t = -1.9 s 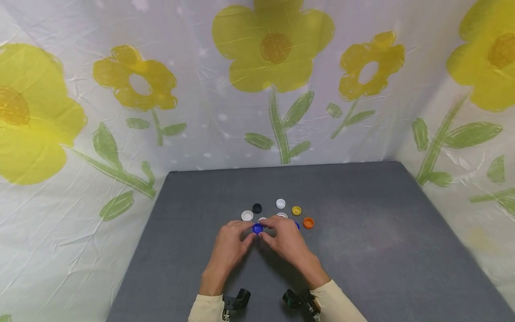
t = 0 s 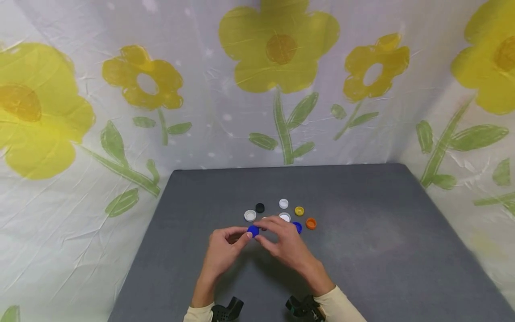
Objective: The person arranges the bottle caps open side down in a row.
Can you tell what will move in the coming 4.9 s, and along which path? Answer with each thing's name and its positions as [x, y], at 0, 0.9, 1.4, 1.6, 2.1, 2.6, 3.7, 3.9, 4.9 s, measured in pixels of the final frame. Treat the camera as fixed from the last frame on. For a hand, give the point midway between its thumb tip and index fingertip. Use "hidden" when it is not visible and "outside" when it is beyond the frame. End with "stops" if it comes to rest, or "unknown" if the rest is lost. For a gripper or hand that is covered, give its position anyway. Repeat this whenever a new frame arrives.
small blue bottle cap: [253, 231] [234, 252] [233, 263] stops
left hand: [247, 232] [228, 251] [227, 262] [227, 263] [226, 266] [223, 243] [239, 216] [241, 217] [244, 214]
right hand: [250, 232] [230, 252] [230, 261] [231, 263] [231, 264] [240, 238] [252, 216] [252, 218] [251, 213]

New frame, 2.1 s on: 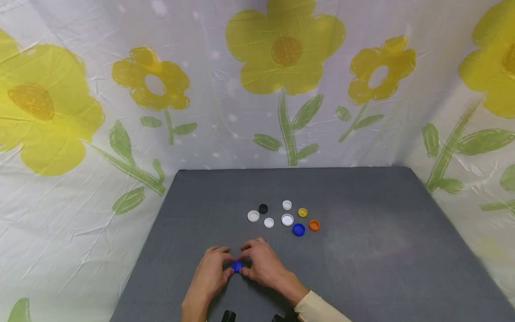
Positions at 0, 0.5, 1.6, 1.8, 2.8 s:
left hand: [229, 266] [226, 242] [242, 216] [244, 217] [247, 214]
right hand: [234, 264] [243, 237] [255, 216] [255, 218] [254, 213]

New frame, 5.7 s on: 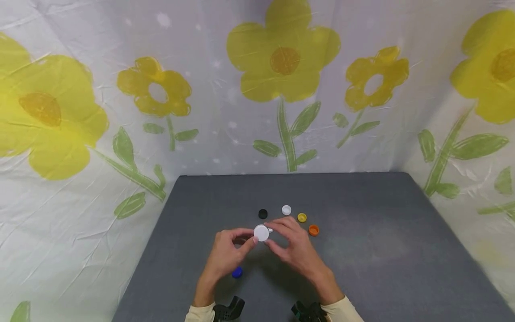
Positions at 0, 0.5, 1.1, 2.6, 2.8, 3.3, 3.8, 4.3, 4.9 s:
large white bottle cap: [261, 233] [261, 234] [259, 246] [258, 267] stops
left hand: [253, 235] [254, 234] [252, 246] [251, 267] [250, 266] [247, 248] [249, 226] [255, 223] [260, 225]
right hand: [260, 234] [260, 236] [257, 246] [256, 267] [256, 266] [263, 248] [268, 227] stops

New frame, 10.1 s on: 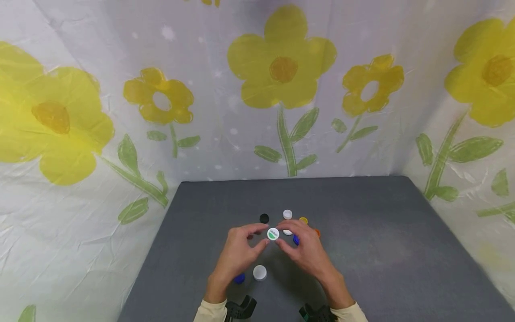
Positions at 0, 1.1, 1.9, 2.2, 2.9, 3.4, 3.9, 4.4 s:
small white bottle cap with green logo: [273, 234] [278, 248] [281, 262] [282, 265] [281, 270] stops
left hand: [264, 234] [272, 248] [274, 262] [274, 264] [273, 269] [273, 272] [270, 257] [280, 236]
right hand: [270, 236] [278, 247] [279, 262] [279, 264] [278, 268] [277, 272] [283, 258] [296, 238]

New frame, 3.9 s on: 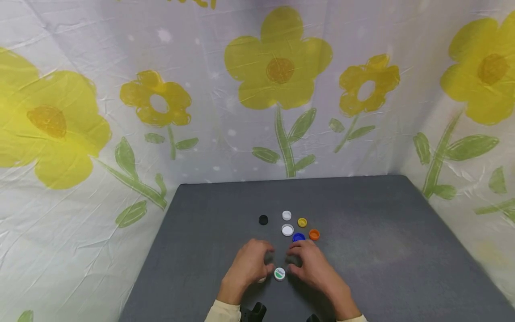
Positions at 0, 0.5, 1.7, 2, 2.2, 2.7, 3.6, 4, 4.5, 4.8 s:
large blue bottle cap: [299, 238] [299, 238] [299, 238] [300, 240] [300, 240] [300, 239] [297, 234] [293, 239] [291, 242] [289, 244]
left hand: [269, 258] [279, 237] [291, 238] [293, 239] [293, 238] [292, 237] [290, 232] [285, 236] [280, 241] [280, 241]
right hand: [283, 259] [295, 238] [298, 239] [298, 240] [298, 240] [297, 239] [294, 233] [290, 238] [288, 242] [287, 242]

